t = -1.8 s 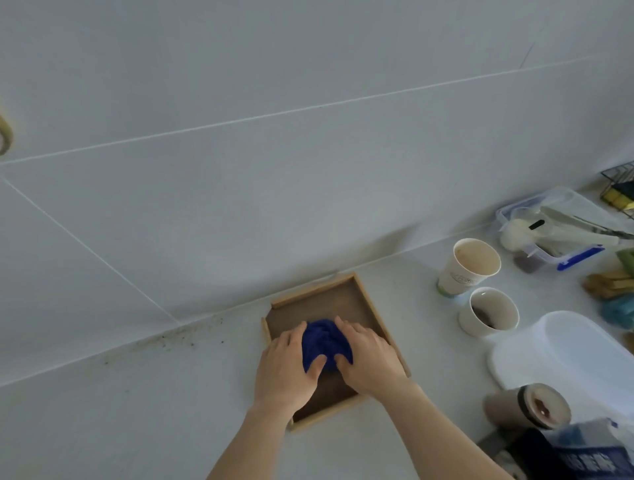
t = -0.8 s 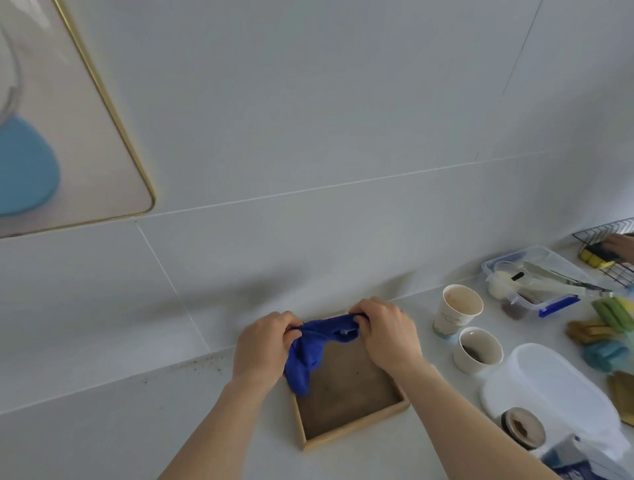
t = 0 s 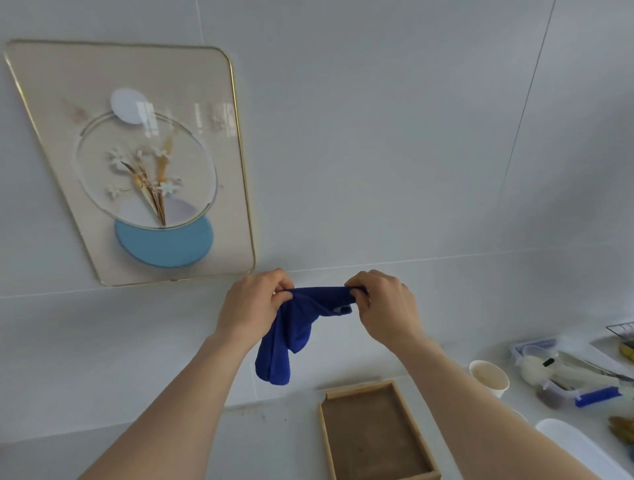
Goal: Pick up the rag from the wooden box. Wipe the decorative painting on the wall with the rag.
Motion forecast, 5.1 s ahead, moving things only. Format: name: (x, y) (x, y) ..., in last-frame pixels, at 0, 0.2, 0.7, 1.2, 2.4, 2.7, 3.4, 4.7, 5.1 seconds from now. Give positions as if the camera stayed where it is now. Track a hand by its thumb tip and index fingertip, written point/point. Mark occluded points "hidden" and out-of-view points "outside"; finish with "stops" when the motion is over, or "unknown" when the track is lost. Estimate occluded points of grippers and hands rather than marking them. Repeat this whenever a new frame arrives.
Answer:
blue cloth rag: (295, 322) (272, 313) (173, 290) (102, 250) (200, 159) (214, 189) (206, 229) (191, 105) (210, 157)
left hand: (287, 290)/(290, 289) (259, 272)/(262, 271) (174, 240)/(178, 238) (136, 186)/(138, 180) (176, 179)/(163, 145) (185, 184)/(165, 145) stops
right hand: (364, 288)/(349, 289) (340, 275)/(325, 276) (262, 253)/(243, 252) (171, 188)/(142, 238) (213, 180)/(214, 140) (226, 210)/(224, 177) (230, 252)/(221, 219) (210, 122)/(208, 89) (233, 179)/(221, 147)

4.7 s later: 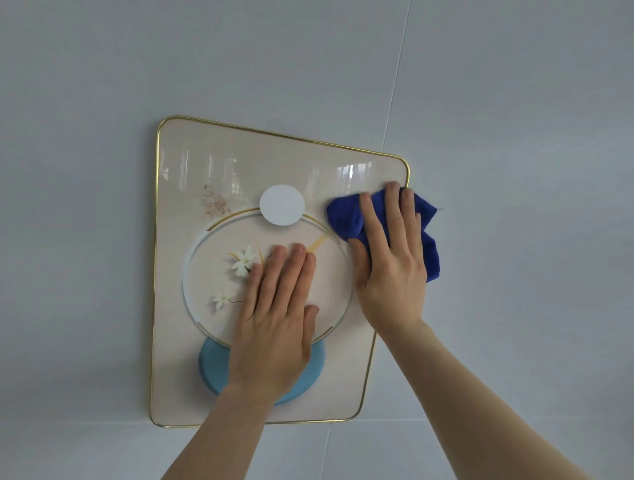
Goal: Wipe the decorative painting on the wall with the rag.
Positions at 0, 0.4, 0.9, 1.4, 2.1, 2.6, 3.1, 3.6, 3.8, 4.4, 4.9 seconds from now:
blue cloth rag: (382, 226) (375, 285) (366, 359) (382, 359) (240, 172) (244, 217) (256, 253) (269, 285) (282, 314) (332, 462) outside
left hand: (308, 303)/(302, 254) (309, 303)/(301, 253) (309, 305)/(303, 254) (295, 319)/(295, 265) (217, 283)/(167, 230) (220, 284)/(166, 230) (217, 290)/(166, 234) (207, 295)/(169, 237) (204, 298)/(169, 240) (205, 353)/(195, 297) outside/(301, 479)
right hand: (364, 233)/(374, 198) (363, 299)/(365, 262) (377, 399)/(356, 342) (405, 335)/(390, 354) (215, 185)/(213, 154) (230, 236)/(207, 200) (244, 268)/(221, 238) (261, 302)/(239, 276) (281, 335)/(254, 306) outside/(330, 467) outside

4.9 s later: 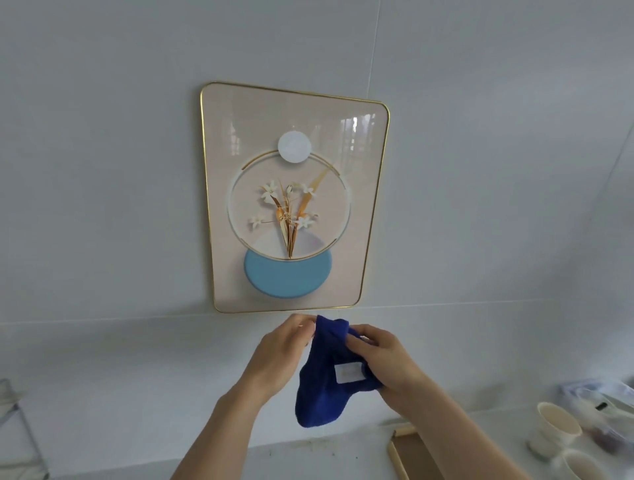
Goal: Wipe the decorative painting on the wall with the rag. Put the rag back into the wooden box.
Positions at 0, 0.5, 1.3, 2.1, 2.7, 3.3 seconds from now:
blue cloth rag: (331, 371) (351, 363) (460, 382) (476, 421) outside (471, 476)
left hand: (311, 322)/(324, 323) (328, 345)/(333, 333) (428, 367)/(437, 359) (449, 414)/(458, 403) outside/(448, 467) outside/(449, 457)
right hand: (343, 336)/(337, 337) (388, 323)/(381, 325) (494, 371)/(494, 369) (510, 418)/(496, 413) outside outside/(474, 470)

